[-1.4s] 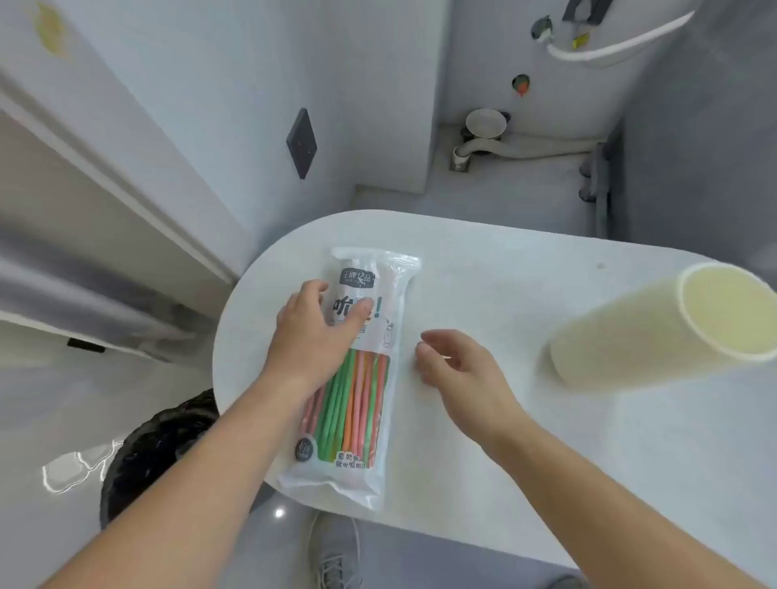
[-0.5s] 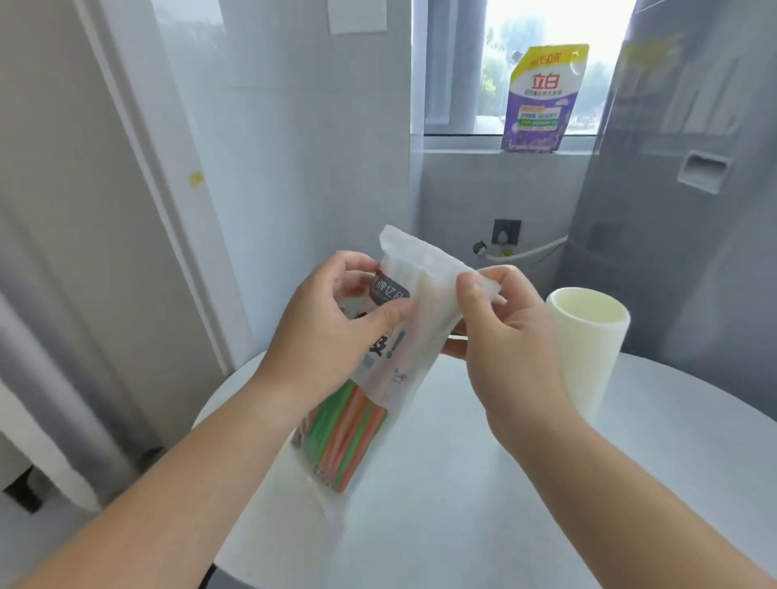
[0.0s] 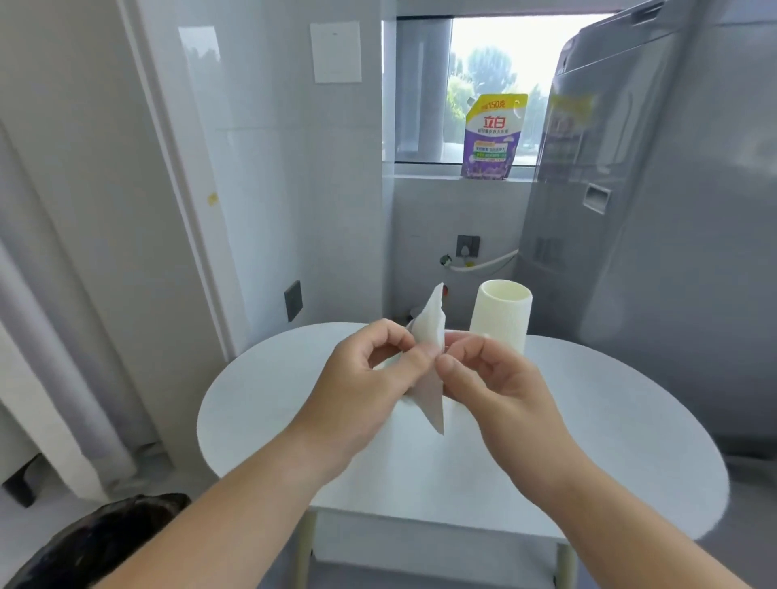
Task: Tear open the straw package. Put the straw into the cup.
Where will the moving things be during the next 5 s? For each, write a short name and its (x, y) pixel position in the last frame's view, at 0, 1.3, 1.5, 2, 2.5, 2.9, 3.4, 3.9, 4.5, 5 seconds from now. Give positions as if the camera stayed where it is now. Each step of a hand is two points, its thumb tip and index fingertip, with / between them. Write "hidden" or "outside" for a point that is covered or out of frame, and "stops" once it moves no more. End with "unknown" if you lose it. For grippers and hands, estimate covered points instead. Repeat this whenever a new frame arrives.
plastic straw package: (426, 355) (422, 384) (421, 383) (422, 386) (429, 350) (365, 340) (397, 279) (345, 351) stops
bunch of pink and green straws: hidden hidden hidden hidden hidden hidden hidden hidden (480, 355) (485, 340)
left hand: (433, 342)/(417, 366) (420, 386)/(425, 402) (418, 389)/(425, 407) (415, 382)/(416, 394) (405, 360)/(415, 420) (409, 319)/(426, 327) (473, 344)/(449, 313) (398, 336)/(402, 337) (396, 336)/(397, 332) (394, 330)/(395, 329)
right hand: (441, 358)/(436, 373) (429, 399)/(434, 425) (429, 402)/(431, 429) (442, 383)/(452, 384) (503, 336)/(500, 347) (475, 390)/(449, 372) (487, 392)/(459, 376) (482, 356)/(484, 345) (505, 355)/(507, 351) (533, 332)/(530, 335)

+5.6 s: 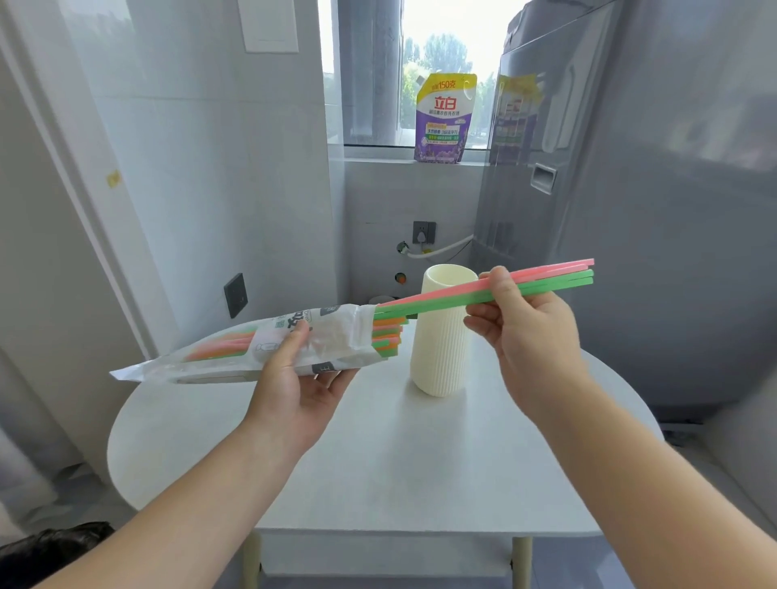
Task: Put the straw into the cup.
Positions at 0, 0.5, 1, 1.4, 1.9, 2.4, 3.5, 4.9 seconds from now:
plastic straw package: (261, 350) (259, 351) (272, 349) (273, 347) (276, 343) (258, 347) (250, 351) (239, 355)
bunch of pink and green straws: (474, 293) (567, 224) (490, 238) (455, 270) stops
bunch of green and orange straws: hidden hidden hidden hidden (423, 341) (417, 338) (407, 329) (450, 295)
left hand: (313, 316)/(321, 316) (314, 324)/(318, 323) (329, 328)/(331, 327) (332, 324)/(333, 322) (341, 326)/(344, 320) (326, 326)/(328, 321) (316, 325)/(320, 320) (298, 323)/(302, 322)
right hand: (497, 267)/(477, 284) (596, 196)/(577, 220) (484, 221)/(487, 250) (490, 242)/(494, 265) (431, 343)/(428, 344) (441, 338)/(438, 334) (441, 337)/(433, 330) (492, 265)/(474, 284)

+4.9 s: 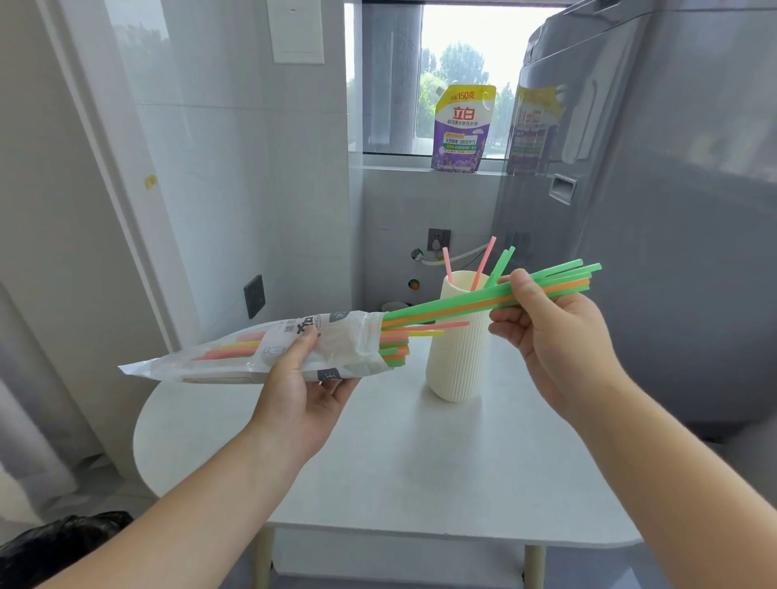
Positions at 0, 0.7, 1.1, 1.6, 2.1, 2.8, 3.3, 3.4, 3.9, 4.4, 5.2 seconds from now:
plastic straw package: (265, 352) (261, 356) (270, 353) (273, 352) (282, 350) (277, 345) (270, 346) (268, 345) (278, 346) (244, 347) (287, 358)
bunch of green and orange straws: (474, 300) (594, 231) (559, 220) (476, 275) stops
bunch of pink, yellow and blue straws: hidden hidden hidden hidden (422, 346) (434, 353) (432, 351) (429, 346) (431, 349) (458, 320) (583, 240)
left hand: (322, 323)/(325, 323) (319, 326)/(319, 326) (332, 330)/(332, 328) (333, 331)/(333, 328) (343, 329)/(346, 327) (343, 328)/(345, 322) (336, 327)/(337, 321) (336, 326)/(338, 321) (343, 329)/(344, 322) (309, 321)/(312, 317) (347, 343)/(344, 335)
right hand: (514, 272)/(496, 290) (650, 188)/(633, 213) (574, 185)/(570, 211) (491, 210)/(527, 199) (435, 341)/(433, 342) (457, 350)/(452, 353) (466, 349)/(467, 351) (468, 321)/(469, 335) (432, 342)/(434, 338) (493, 303)/(484, 307) (592, 214)/(594, 226)

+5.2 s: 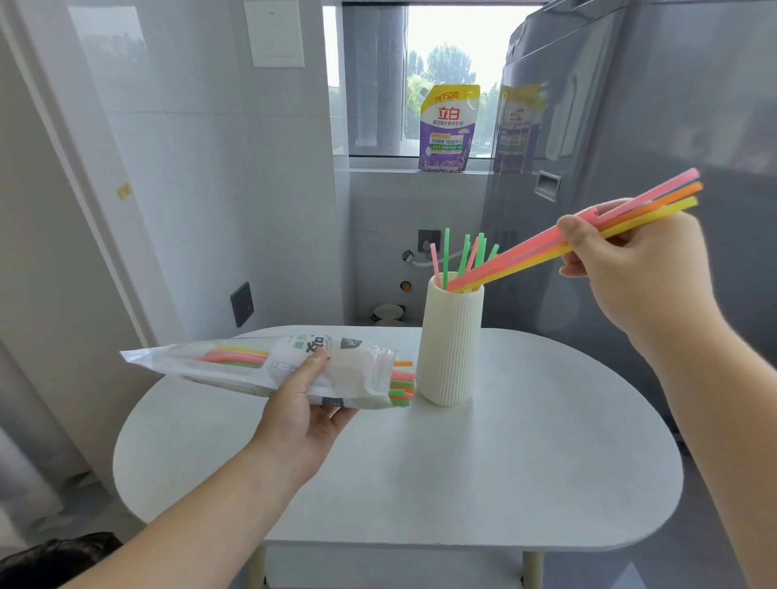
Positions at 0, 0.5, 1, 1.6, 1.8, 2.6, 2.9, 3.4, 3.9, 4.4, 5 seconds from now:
plastic straw package: (270, 368) (278, 369) (272, 366) (273, 360) (270, 357) (264, 359) (264, 363) (261, 363) (269, 362) (272, 362) (254, 363)
bunch of pink, yellow and blue straws: (565, 237) (478, 237) (461, 280) stops
bunch of yellow, green, pink and orange straws: hidden hidden hidden (417, 381) (420, 373) (417, 375) (412, 374) (411, 371) (413, 369) (418, 369) (411, 365)
right hand: (573, 211)/(575, 223) (461, 210)/(485, 221) (442, 320)/(447, 338) (417, 380)/(414, 382) (431, 377)/(431, 378) (445, 367)/(439, 372) (429, 378)/(423, 378) (433, 371)/(430, 371) (420, 371)/(418, 352) (431, 361)/(424, 362) (453, 352)/(446, 359)

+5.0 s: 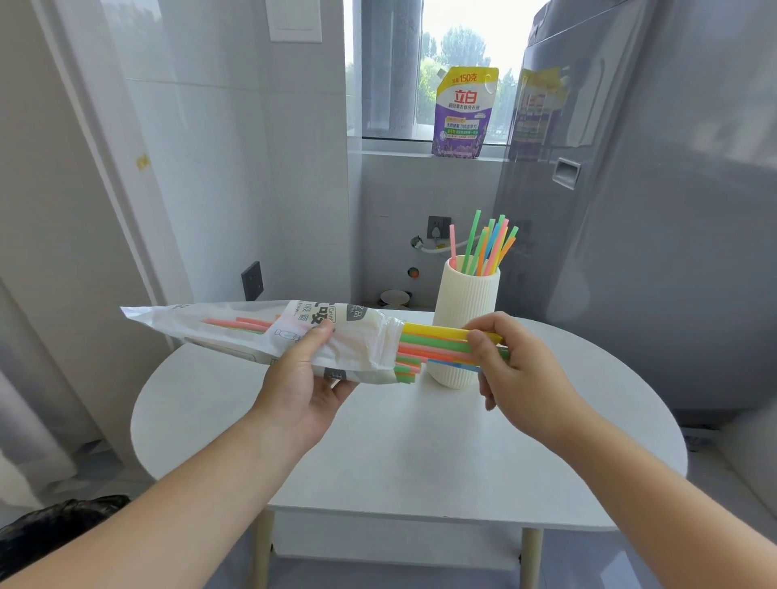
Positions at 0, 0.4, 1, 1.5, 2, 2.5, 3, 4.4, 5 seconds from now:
plastic straw package: (272, 336) (262, 334) (277, 340) (260, 339) (256, 334) (254, 334) (278, 338) (287, 338) (286, 322)
bunch of yellow, green, pink and orange straws: (427, 344) (417, 334) (434, 327) (466, 304) (527, 282) (618, 227) (564, 188) (484, 250) (484, 250)
left hand: (338, 323)/(336, 313) (331, 319)/(330, 311) (343, 325)/(343, 319) (323, 319)/(323, 316) (320, 315)/(318, 314) (316, 315)/(314, 312) (337, 326)/(333, 317) (346, 328)/(341, 318) (350, 320)/(346, 306)
right hand: (469, 333)/(462, 340) (462, 332)/(455, 336) (471, 301)/(459, 319) (502, 267)/(484, 296) (562, 246)/(556, 274) (670, 176)/(656, 212) (563, 157)/(566, 195) (503, 200)/(509, 187) (437, 363)/(433, 361)

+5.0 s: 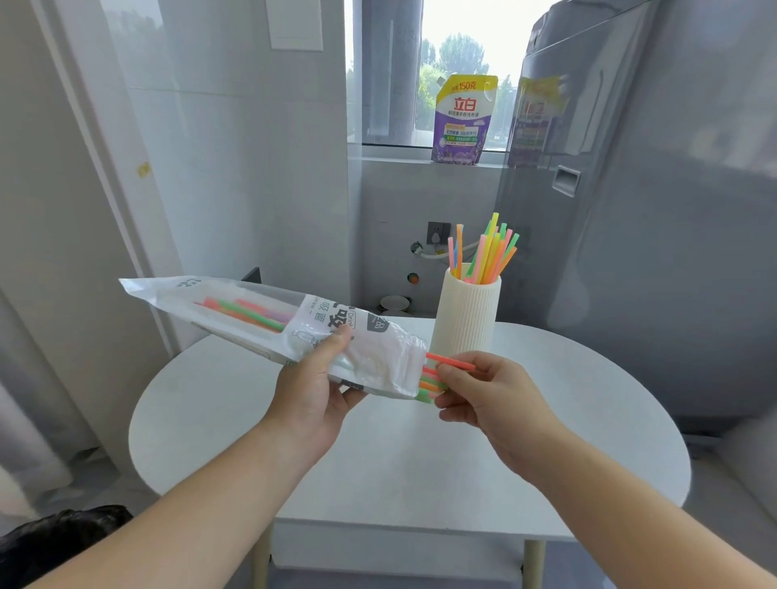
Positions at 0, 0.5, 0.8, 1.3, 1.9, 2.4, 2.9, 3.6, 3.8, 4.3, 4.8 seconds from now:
plastic straw package: (287, 330) (278, 332) (280, 335) (276, 337) (288, 345) (289, 347) (274, 349) (284, 349) stops
bunch of red, purple and green straws: (437, 367) (432, 369) (431, 365) (430, 359) (436, 355) (449, 338) (578, 240) (580, 197) (570, 179) (556, 172) (509, 169)
left hand: (351, 329)/(347, 315) (343, 329)/(340, 312) (345, 329)/(342, 316) (342, 329)/(338, 317) (354, 335)/(350, 323) (350, 337)/(347, 329) (336, 337)/(333, 329) (346, 340)/(341, 328) stops
right hand: (439, 372)/(435, 370) (448, 360)/(450, 357) (446, 367)/(448, 369) (453, 358)/(458, 360) (457, 344)/(448, 343) (477, 315)/(459, 325) (617, 203)/(604, 223) (600, 147)/(596, 173) (587, 124)/(588, 156) (563, 117)/(570, 139) (506, 111)/(524, 145)

